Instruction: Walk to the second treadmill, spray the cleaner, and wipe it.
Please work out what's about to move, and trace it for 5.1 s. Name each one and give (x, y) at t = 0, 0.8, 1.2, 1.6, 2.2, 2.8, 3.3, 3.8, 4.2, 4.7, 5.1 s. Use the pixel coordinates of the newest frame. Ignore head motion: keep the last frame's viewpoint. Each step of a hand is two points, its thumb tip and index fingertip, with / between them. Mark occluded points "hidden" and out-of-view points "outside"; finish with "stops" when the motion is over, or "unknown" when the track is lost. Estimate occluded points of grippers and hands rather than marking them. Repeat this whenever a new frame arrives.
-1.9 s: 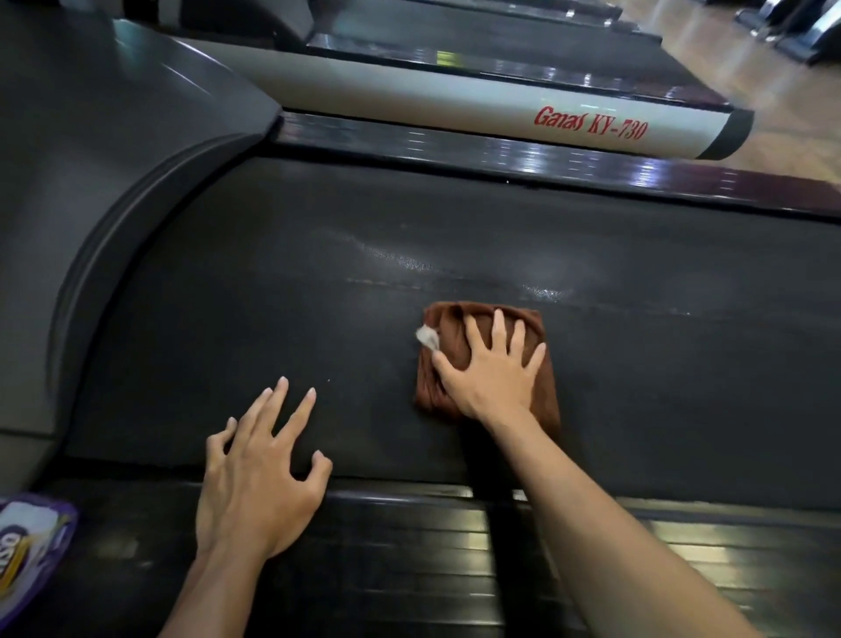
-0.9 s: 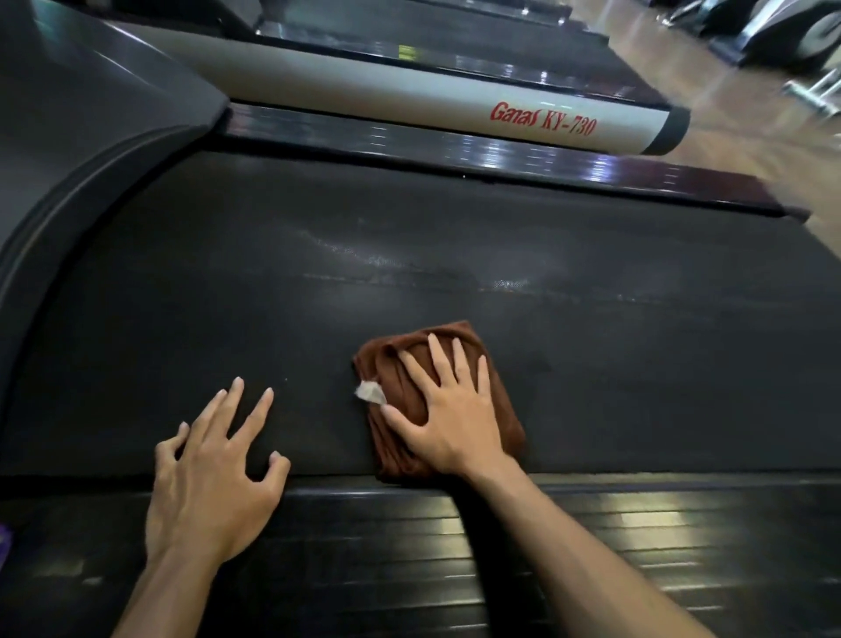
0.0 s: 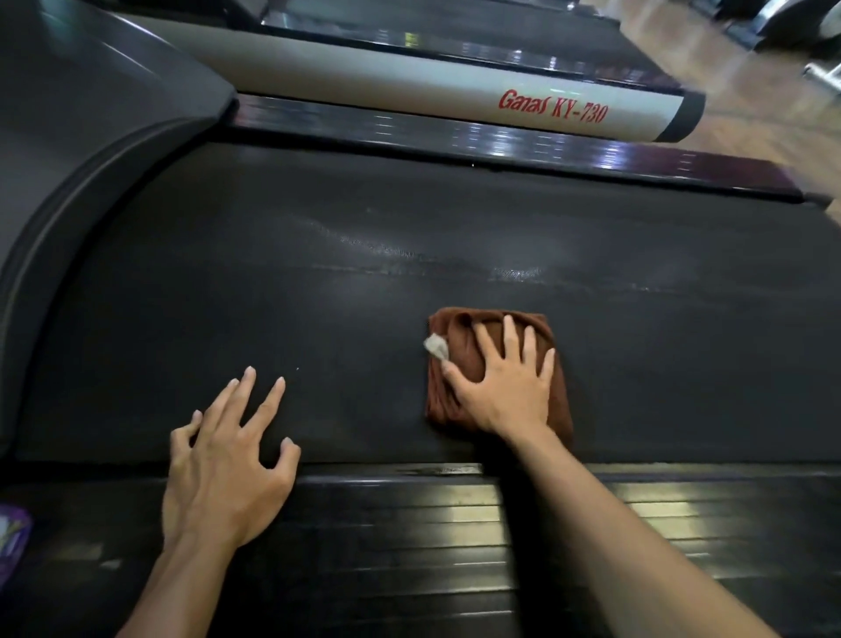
folded brown cleaning cloth: (497, 372) (467, 332) (502, 384) (448, 367) (419, 349) (414, 332) (383, 382) (326, 370) (312, 366) (260, 379) (260, 353)
left hand: (292, 437)/(277, 373) (292, 435)/(275, 373) (291, 436)/(277, 372) (291, 438)/(275, 372) (293, 438)/(277, 374) (288, 441)/(279, 382) (284, 436)/(270, 378) (245, 406)/(223, 360) (363, 376)/(372, 343) (317, 374)/(288, 320) (327, 347)/(298, 291)
right hand: (446, 362)/(480, 323) (423, 325)/(457, 294) (455, 376)/(491, 339) (397, 369)/(419, 323) (365, 355)/(392, 310) (362, 329)/(395, 290) (406, 362)/(423, 321) (294, 381)/(311, 333) (419, 351)/(411, 313) (405, 354)/(403, 317) (408, 355)/(405, 320)

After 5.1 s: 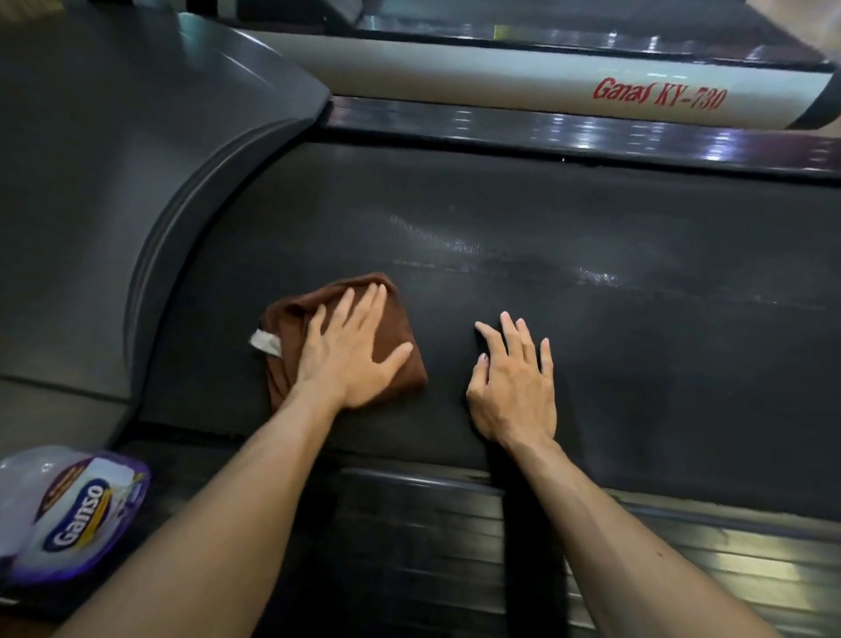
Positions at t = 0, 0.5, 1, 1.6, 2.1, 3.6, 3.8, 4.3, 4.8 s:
folded brown cleaning cloth: (343, 345) (268, 362) (274, 360) (272, 366) (269, 366) (231, 316) (242, 360) (247, 326) (325, 355)
left hand: (406, 343)/(381, 286) (316, 363)/(275, 318) (251, 358)/(218, 344) (220, 346)/(208, 354) (190, 378)/(178, 378) (275, 309)/(253, 278) (297, 346)/(267, 312) (297, 313)/(271, 285) (380, 344)/(343, 312)
right hand: (486, 358)/(485, 322) (487, 359)/(486, 322) (487, 358)/(487, 321) (483, 358)/(485, 321) (483, 359)/(485, 322) (416, 359)/(440, 314) (416, 358)/(440, 314) (416, 359)/(440, 314) (422, 355)/(441, 313)

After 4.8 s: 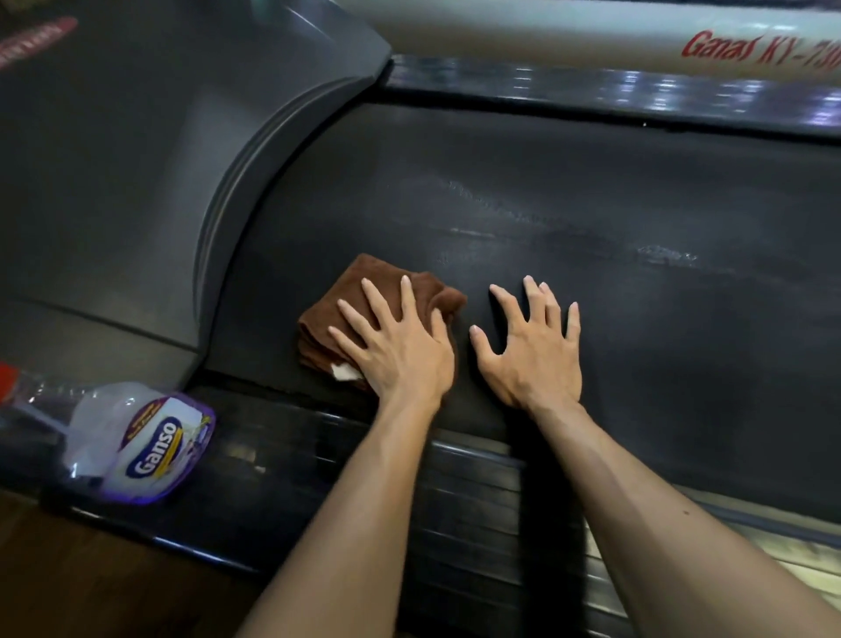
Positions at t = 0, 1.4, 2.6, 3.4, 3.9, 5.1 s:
folded brown cleaning cloth: (378, 320) (377, 243) (375, 266) (418, 246) (349, 231) (360, 215)
left hand: (434, 313)/(398, 277) (419, 242)/(403, 212) (423, 267)/(396, 234) (461, 248)/(447, 216) (388, 228)/(369, 206) (398, 211)/(387, 187)

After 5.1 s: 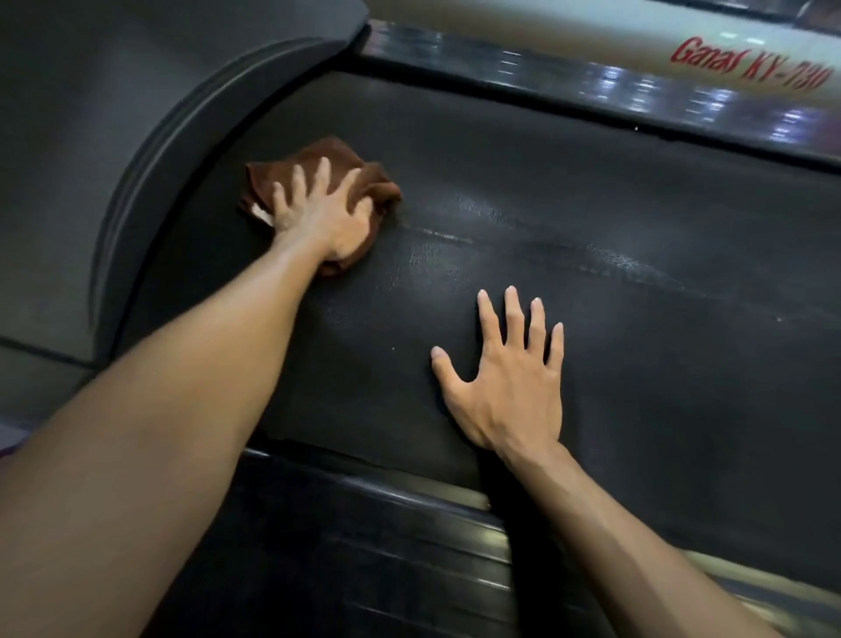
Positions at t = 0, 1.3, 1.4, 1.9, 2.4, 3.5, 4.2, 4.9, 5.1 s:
folded brown cleaning cloth: (319, 201) (499, 314) (503, 316) (502, 312) (468, 215) (565, 221) (561, 214) (561, 213) (521, 230)
left hand: (365, 200)/(353, 171) (379, 295)/(362, 247) (366, 292)/(343, 245) (367, 294)/(354, 240) stops
right hand: (438, 347)/(486, 290) (526, 294)/(554, 258) (460, 288)/(495, 256) (420, 314)/(470, 260) (414, 207)/(440, 177) (507, 199)/(548, 178) (502, 198)/(539, 173) (502, 193)/(543, 171) (456, 217)/(495, 189)

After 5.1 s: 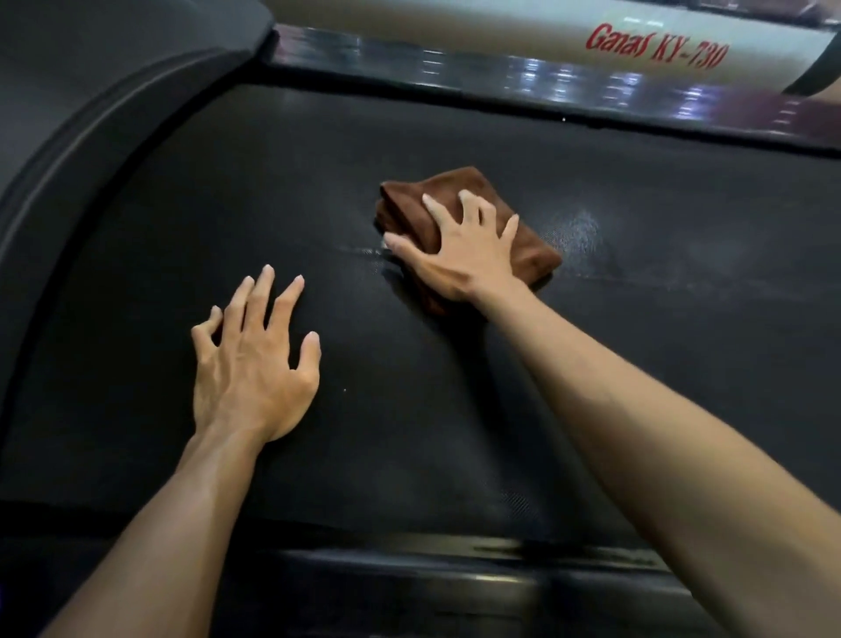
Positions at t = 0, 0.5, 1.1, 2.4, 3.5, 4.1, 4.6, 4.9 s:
folded brown cleaning cloth: (464, 238) (450, 182) (452, 190) (339, 167) (344, 140) (346, 173) (260, 233) (245, 317)
left hand: (311, 333)/(291, 274) (309, 336)/(289, 278) (308, 334)/(290, 277) (308, 334)/(288, 275) (378, 165)/(370, 136) (369, 199)/(379, 170) (299, 271)/(302, 229) (274, 314)/(258, 281)
right hand: (394, 233)/(431, 197) (403, 178)/(420, 154) (401, 187)/(422, 164) (296, 182)/(313, 154) (424, 236)/(448, 201) (423, 237)/(448, 201) (426, 237)/(449, 202) (337, 266)/(327, 219)

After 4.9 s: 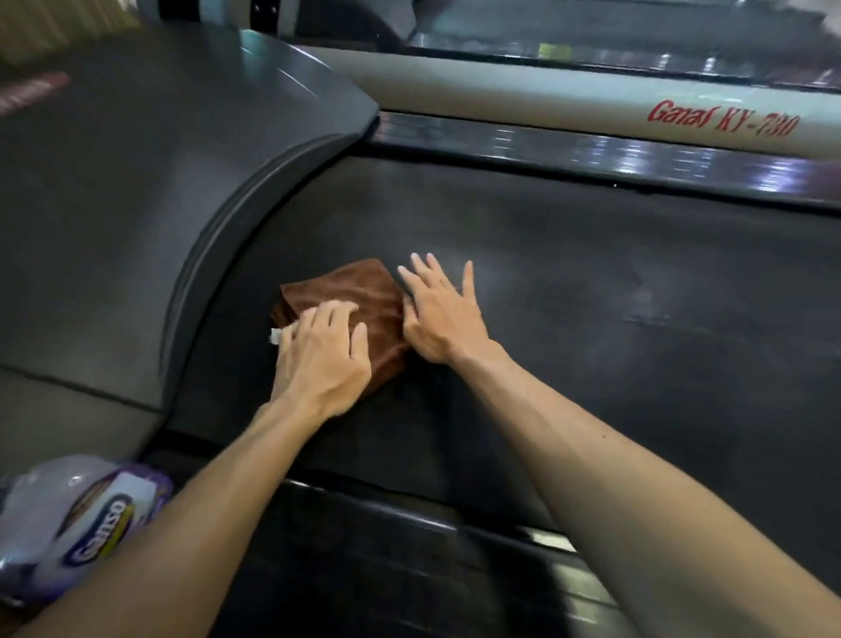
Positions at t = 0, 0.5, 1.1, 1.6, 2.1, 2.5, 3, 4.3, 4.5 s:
folded brown cleaning cloth: (342, 326) (397, 296) (566, 397) (617, 451) (804, 479) (817, 491) (821, 491) (759, 428) (830, 511)
left hand: (362, 325)/(352, 302) (404, 302)/(397, 266) (583, 411)/(570, 359) (626, 470)/(619, 410) (830, 498)/(820, 434) (811, 519)/(789, 444) (647, 442)/(651, 392) (643, 444)/(643, 393) (642, 442)/(642, 391)
right hand: (410, 295)/(406, 260) (424, 281)/(429, 249) (596, 384)/(605, 342) (649, 442)/(659, 390) outside outside (739, 462)/(771, 405) (692, 417)/(723, 372) (757, 492)/(783, 432)

